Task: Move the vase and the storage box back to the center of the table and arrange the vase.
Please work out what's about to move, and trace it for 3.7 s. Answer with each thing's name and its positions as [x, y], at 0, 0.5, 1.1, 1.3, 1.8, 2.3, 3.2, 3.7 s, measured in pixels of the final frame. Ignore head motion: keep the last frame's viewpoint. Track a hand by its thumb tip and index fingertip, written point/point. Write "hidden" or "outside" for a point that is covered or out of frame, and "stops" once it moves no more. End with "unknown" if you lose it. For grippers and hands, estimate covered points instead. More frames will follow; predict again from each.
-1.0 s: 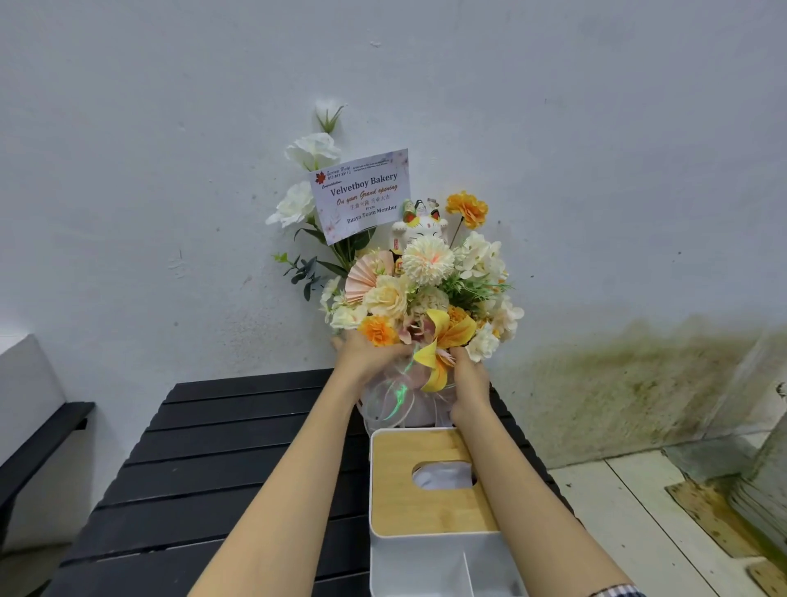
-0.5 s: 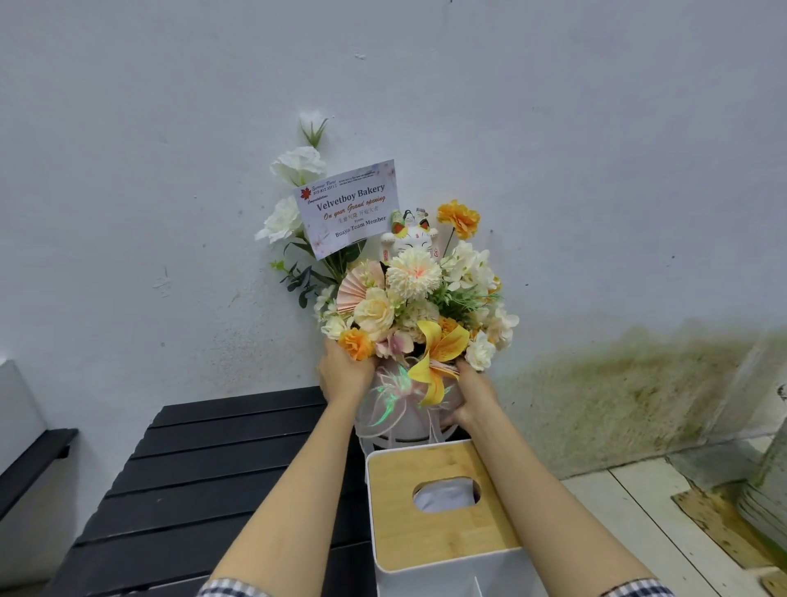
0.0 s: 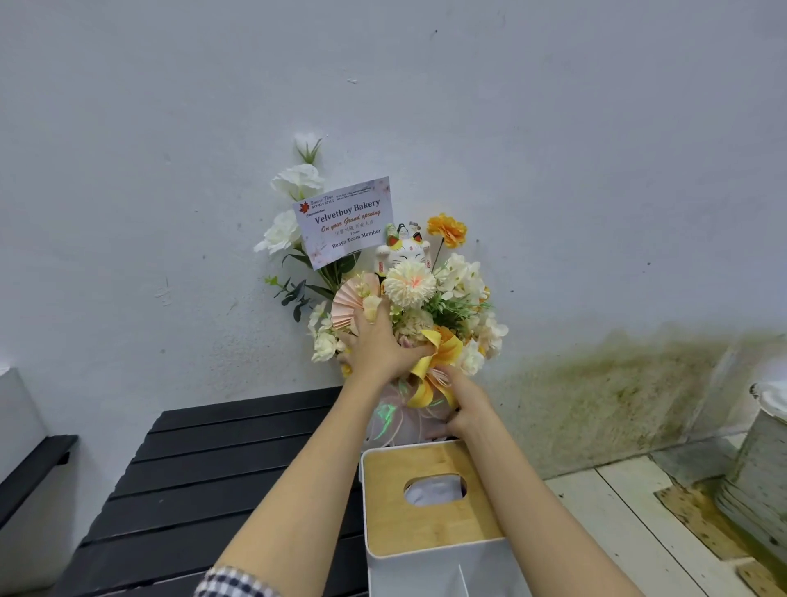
white storage box with wooden lid: [435, 527] [435, 527] [435, 527] [435, 527] [436, 530] [413, 483] [419, 484] [420, 482]
left hand: [432, 350]/[384, 302] [356, 341]/[370, 320] [381, 354]/[383, 318] [382, 388]/[373, 354] [432, 559]/[386, 473] [402, 496]/[379, 439] [383, 395]/[355, 388] [381, 397]/[346, 388]
right hand: [424, 360]/[426, 376] [431, 373]/[430, 383] [429, 367]/[434, 369] [459, 389]/[469, 374] [457, 513]/[488, 475] [431, 463]/[453, 431] [407, 393]/[456, 375] [409, 391]/[454, 374]

